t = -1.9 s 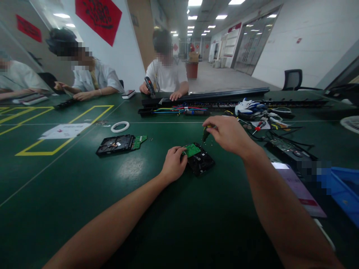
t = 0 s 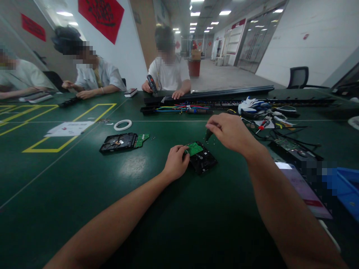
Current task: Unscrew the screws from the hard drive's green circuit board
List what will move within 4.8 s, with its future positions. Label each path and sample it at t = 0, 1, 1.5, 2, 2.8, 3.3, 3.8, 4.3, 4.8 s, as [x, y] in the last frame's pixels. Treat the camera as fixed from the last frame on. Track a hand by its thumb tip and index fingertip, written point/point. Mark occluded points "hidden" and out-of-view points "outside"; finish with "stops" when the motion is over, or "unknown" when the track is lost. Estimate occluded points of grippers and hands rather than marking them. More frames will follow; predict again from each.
right hand: [208, 125]/[208, 128] [211, 126]/[207, 126] [211, 126]/[207, 126] [209, 127]/[207, 126] [211, 126]/[206, 124] [208, 126]/[205, 124] [209, 125]/[207, 125] [203, 124]/[207, 127] [209, 118]/[206, 126]

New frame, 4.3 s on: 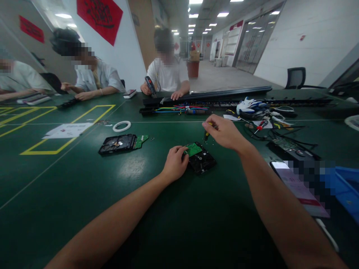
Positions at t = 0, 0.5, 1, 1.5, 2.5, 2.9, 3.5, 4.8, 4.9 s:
right hand: [202, 124]/[206, 128] [208, 118]/[206, 126] [211, 118]/[208, 129] [211, 119]/[203, 127] [211, 119]/[208, 127] [210, 120]/[205, 131] [209, 121]/[208, 126] [211, 117]/[207, 125] [212, 117]/[207, 126]

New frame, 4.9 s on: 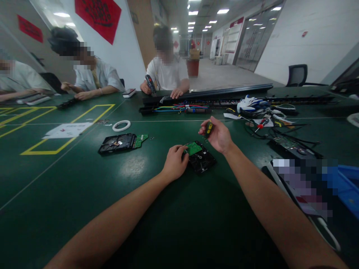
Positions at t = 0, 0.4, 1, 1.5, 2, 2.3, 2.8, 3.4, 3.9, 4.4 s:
right hand: [211, 115]/[206, 124] [210, 117]/[207, 125] [207, 120]/[207, 126] [208, 118]/[204, 125] [206, 121]/[206, 125] [208, 120]/[206, 126] [208, 119]/[207, 125] [209, 118]/[206, 124] stops

